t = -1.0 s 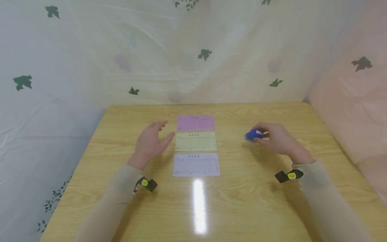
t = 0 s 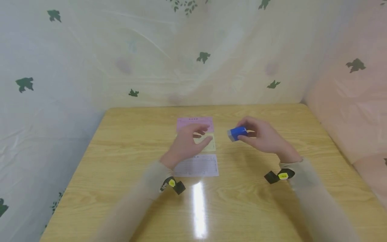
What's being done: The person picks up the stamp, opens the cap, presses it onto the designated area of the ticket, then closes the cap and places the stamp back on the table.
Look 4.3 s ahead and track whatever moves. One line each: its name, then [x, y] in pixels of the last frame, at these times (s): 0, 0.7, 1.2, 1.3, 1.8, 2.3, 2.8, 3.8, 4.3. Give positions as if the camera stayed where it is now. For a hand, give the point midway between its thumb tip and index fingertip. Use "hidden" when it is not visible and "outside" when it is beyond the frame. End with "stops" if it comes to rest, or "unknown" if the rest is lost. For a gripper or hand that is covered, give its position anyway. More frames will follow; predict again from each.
blue stamp: [238, 133] [234, 134] [235, 134] [235, 134] [234, 136] [238, 133] [251, 129] [252, 131] [251, 132]
small grey stamp cap: [230, 136] [225, 135] [225, 135] [225, 135] [224, 138] [218, 137] [220, 141] [236, 168] [236, 169]
left hand: [211, 133] [230, 137] [230, 137] [230, 138] [229, 140] [223, 140] [223, 143] [240, 172] [239, 172]
right hand: [237, 133] [232, 135] [233, 136] [234, 136] [234, 138] [238, 134] [251, 129] stops

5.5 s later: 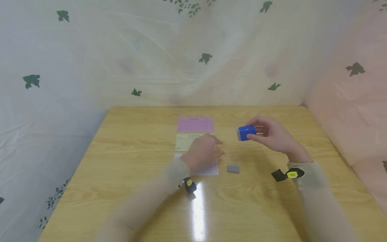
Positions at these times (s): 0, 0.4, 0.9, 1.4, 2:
left hand: [224, 148] [202, 126] [188, 122] [189, 127] [186, 131]
right hand: [246, 132] [248, 132] [250, 132] [248, 132] [239, 130]

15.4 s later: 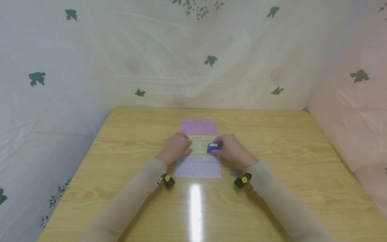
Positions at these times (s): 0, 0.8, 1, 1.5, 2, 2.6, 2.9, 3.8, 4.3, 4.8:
blue stamp: [213, 147] [213, 148] [213, 148] [213, 148] [218, 136] [226, 137] [235, 137] [241, 138] stops
left hand: [193, 147] [193, 147] [192, 147] [193, 147] [193, 147] [193, 147] [193, 146] [188, 151] [188, 160] [188, 163]
right hand: [212, 150] [212, 150] [212, 150] [212, 150] [217, 137] [226, 137] [235, 137] [241, 139] stops

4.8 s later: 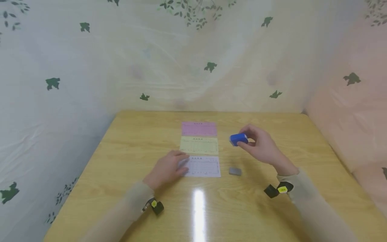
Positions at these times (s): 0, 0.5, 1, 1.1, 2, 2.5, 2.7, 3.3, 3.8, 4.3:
blue stamp: [239, 139] [239, 140] [244, 140] [246, 139] [246, 142] [237, 148] [234, 149] [228, 154] [224, 158] [222, 161]
right hand: [238, 139] [239, 140] [244, 140] [245, 140] [246, 143] [237, 149] [234, 150] [228, 155] [223, 160] [220, 163]

